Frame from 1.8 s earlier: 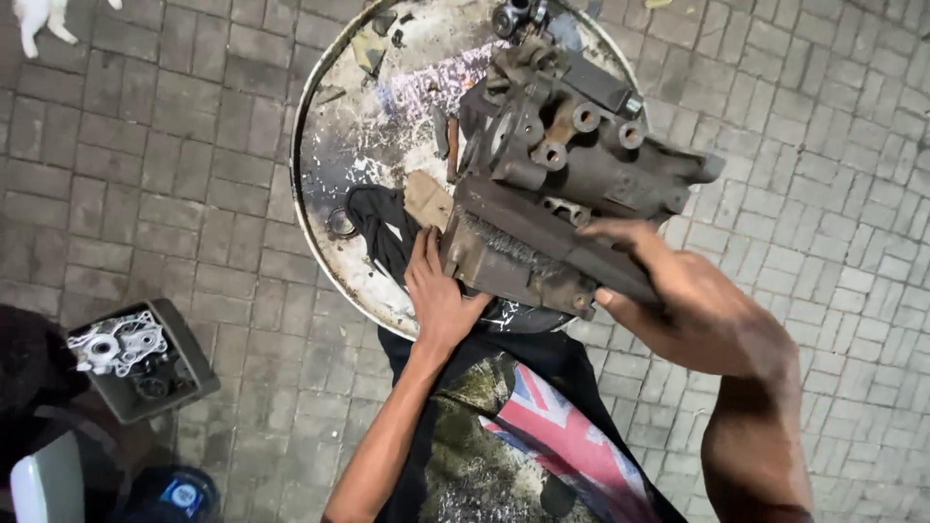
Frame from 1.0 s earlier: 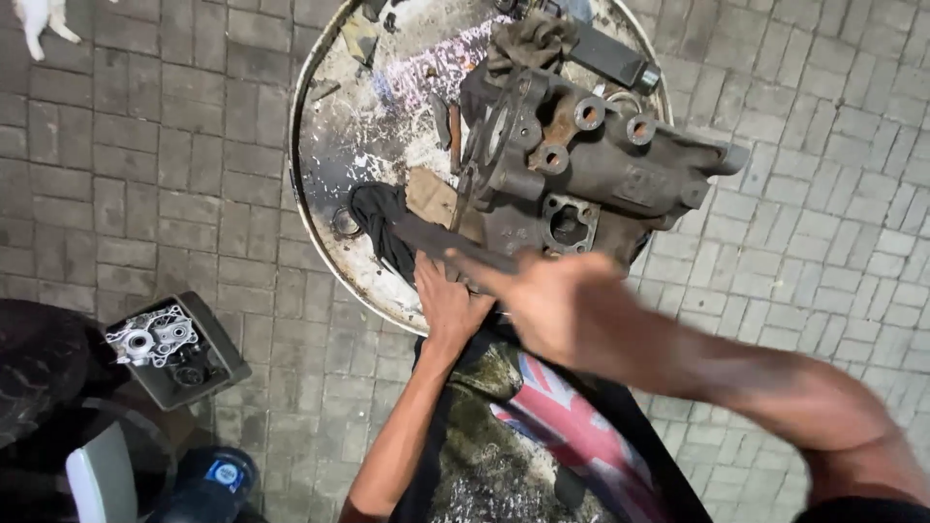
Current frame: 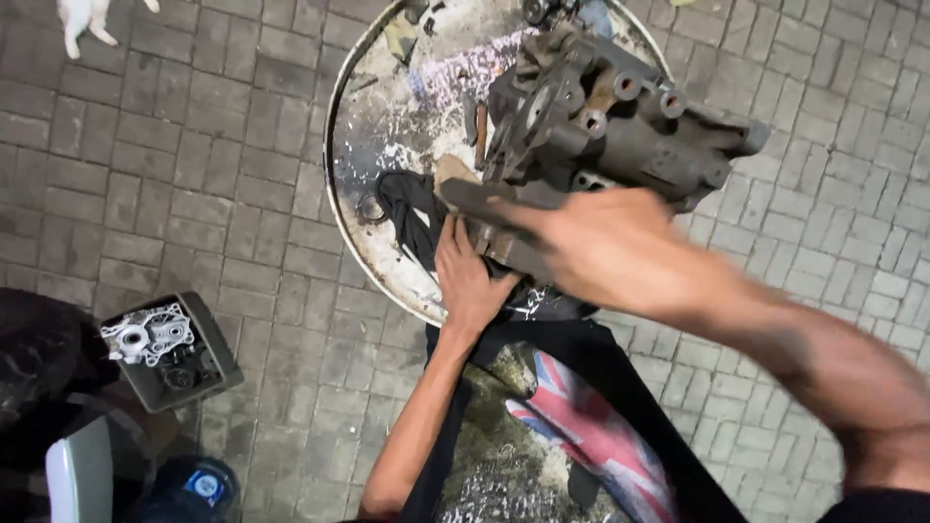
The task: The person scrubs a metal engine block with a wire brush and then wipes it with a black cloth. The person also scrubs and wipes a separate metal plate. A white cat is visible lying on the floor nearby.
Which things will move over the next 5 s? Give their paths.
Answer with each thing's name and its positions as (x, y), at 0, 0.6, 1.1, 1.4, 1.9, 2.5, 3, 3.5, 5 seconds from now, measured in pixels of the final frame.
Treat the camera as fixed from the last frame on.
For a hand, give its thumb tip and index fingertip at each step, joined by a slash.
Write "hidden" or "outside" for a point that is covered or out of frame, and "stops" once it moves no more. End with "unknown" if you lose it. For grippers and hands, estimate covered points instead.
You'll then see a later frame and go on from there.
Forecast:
wire brush: (509, 214) (564, 204) (522, 227) (480, 203) (598, 264) (507, 262) (491, 278) (484, 247) (484, 252)
left hand: (527, 263)/(458, 217) (528, 262)/(461, 210) (522, 264)/(462, 207) (522, 263)/(460, 210) (511, 266)/(462, 206) (479, 258)/(478, 202) (468, 234)/(473, 191) (470, 237)/(475, 205) (468, 238)/(472, 209)
right hand: (556, 250)/(492, 215) (623, 265)/(577, 195) (567, 279)/(525, 247) (519, 246)/(488, 209) (621, 342)/(622, 280) (483, 330)/(488, 273) (464, 339)/(472, 285) (452, 309)/(465, 249) (456, 330)/(467, 260)

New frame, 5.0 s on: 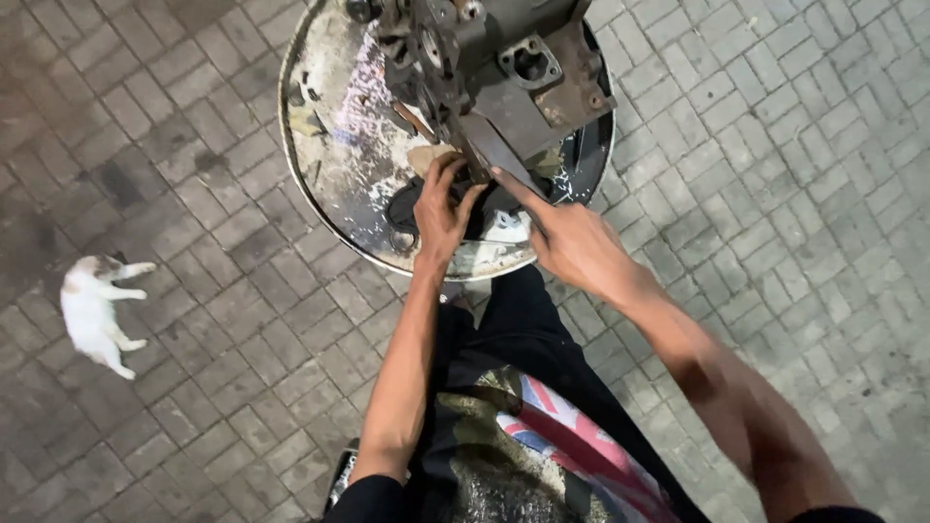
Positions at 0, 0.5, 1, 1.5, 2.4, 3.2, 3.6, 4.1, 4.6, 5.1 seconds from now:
wire brush: (503, 164) (516, 184) (496, 165) (503, 174) (507, 165) (564, 235) (493, 171) (506, 169) (517, 175) (505, 167)
right hand: (538, 228)/(498, 180) (555, 257)/(512, 205) (527, 227)/(483, 179) (549, 247)/(502, 187) (537, 234)/(507, 175) (606, 268)/(589, 231) (525, 215)/(502, 182) (529, 202)/(534, 230) (533, 189)/(555, 222) (516, 197)/(535, 227)

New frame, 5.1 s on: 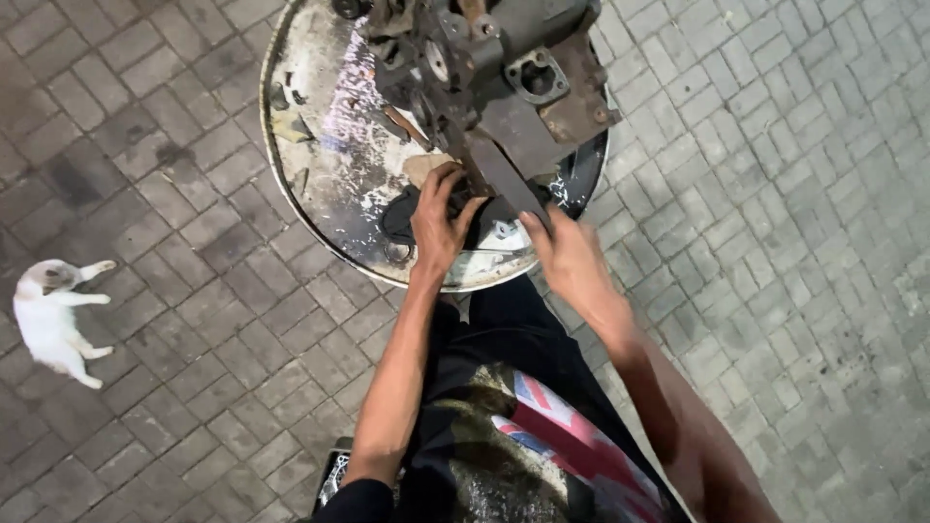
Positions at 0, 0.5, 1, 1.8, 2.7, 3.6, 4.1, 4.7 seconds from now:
wire brush: (511, 185) (511, 176) (506, 180) (535, 192) (553, 181) (618, 227) (596, 201) (562, 196)
left hand: (487, 197)/(466, 173) (485, 191)/(467, 172) (488, 196)/(466, 170) (489, 199)/(468, 173) (489, 200)/(469, 175) (483, 262)/(490, 247) (469, 260)/(466, 252) (467, 255)/(469, 260)
right hand: (524, 216)/(541, 245) (523, 215)/(548, 240) (527, 205)/(564, 231) (551, 229)/(587, 253) (583, 206)/(544, 151) (653, 215)/(608, 211) (621, 195)/(590, 191) (599, 200)/(567, 173)

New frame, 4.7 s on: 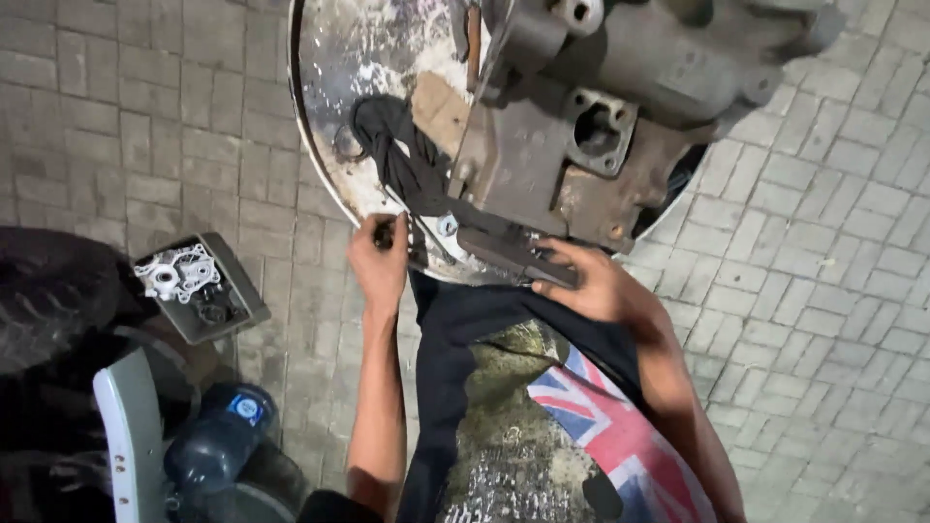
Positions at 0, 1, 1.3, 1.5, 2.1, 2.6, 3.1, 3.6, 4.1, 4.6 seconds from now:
wire brush: (519, 257) (520, 264) (516, 271) (509, 274) (533, 285) (515, 357) stops
black cloth: (403, 157) (403, 157) (412, 170) (408, 162) (370, 124) (392, 237) (430, 242) (439, 253) (442, 246) (433, 243)
black-handled screwdriver: (680, 182) (680, 182) (680, 182) (680, 182) (680, 182) (680, 182) (680, 182) (680, 182) (660, 200) (667, 273)
left hand: (399, 215)/(398, 221) (389, 193)/(371, 190) (399, 157)/(367, 132) (400, 163)/(373, 138) (307, 131)/(288, 117) (273, 266)/(253, 240) (350, 248)/(356, 220) (453, 293)/(440, 288) (428, 240)/(423, 253) (415, 228)/(414, 227)
right hand: (540, 294)/(546, 244) (546, 280)/(541, 247) (527, 290)/(528, 273) (520, 279)/(517, 266) (579, 284)/(574, 274) (483, 283)/(494, 226) (504, 247)/(504, 223) (462, 289)/(463, 244) (650, 244)/(643, 202) (650, 277)/(661, 273)

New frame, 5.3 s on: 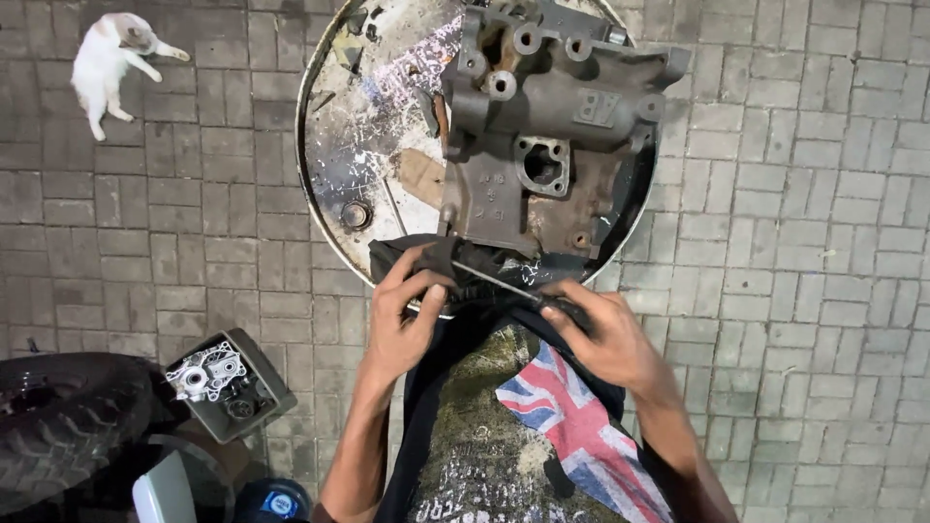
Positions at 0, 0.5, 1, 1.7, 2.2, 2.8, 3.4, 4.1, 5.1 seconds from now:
black cloth: (417, 261) (432, 263) (430, 267) (431, 260) (431, 273) (428, 281) (446, 283) (441, 295) (430, 279)
black-handled screwdriver: (541, 299) (523, 318) (553, 317) (508, 328) (508, 330) (484, 336) (494, 360) (506, 388) (456, 334)
left hand: (435, 267)/(456, 286) (421, 265)/(421, 306) (418, 270)/(418, 249) (405, 258)/(380, 237) (445, 335)/(463, 337) (411, 295)/(414, 263) (453, 309)/(474, 291) (474, 311)/(430, 253) (380, 284)/(405, 277)
right hand: (546, 318)/(537, 305) (539, 336)/(526, 323) (571, 342)/(560, 327) (527, 348)/(511, 334) (514, 342)/(499, 327) (472, 345)/(476, 266) (483, 332)/(468, 324) (480, 291)/(476, 311) (488, 249)/(494, 248)

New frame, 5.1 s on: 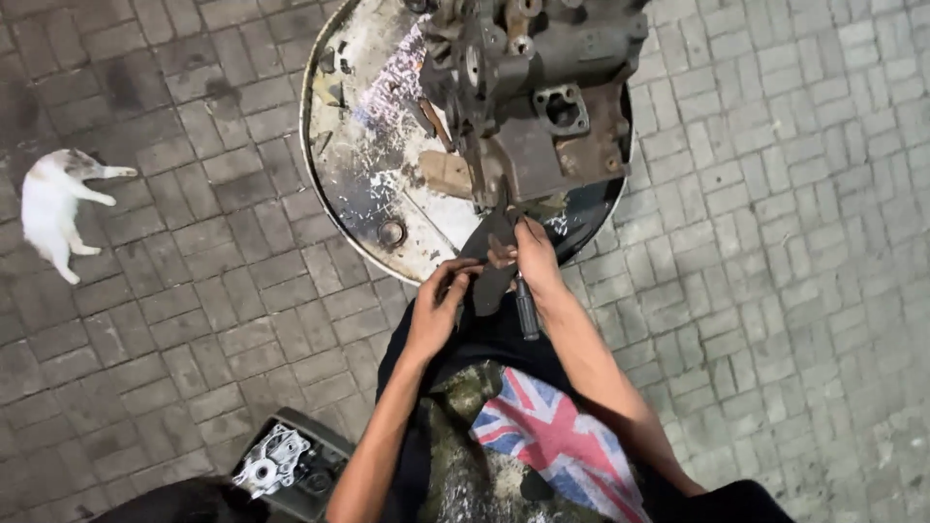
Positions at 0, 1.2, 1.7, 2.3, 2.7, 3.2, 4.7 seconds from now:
black cloth: (490, 259) (496, 267) (495, 263) (487, 256) (486, 257) (489, 261) (507, 326)
black-handled screwdriver: (525, 302) (541, 332) (522, 324) (519, 331) (524, 320) (531, 334) hidden
left hand: (464, 272)/(480, 259) (447, 272)/(463, 260) (465, 264)/(482, 261) (456, 279)/(473, 279) (446, 276)/(462, 275) (455, 283)/(470, 282) (500, 291)/(504, 297)
right hand: (522, 216)/(523, 217) (544, 255)/(510, 266) (513, 238)/(500, 235) (500, 255)/(490, 245) (504, 218)/(500, 241) (505, 229)/(499, 256) (548, 322)/(521, 283)

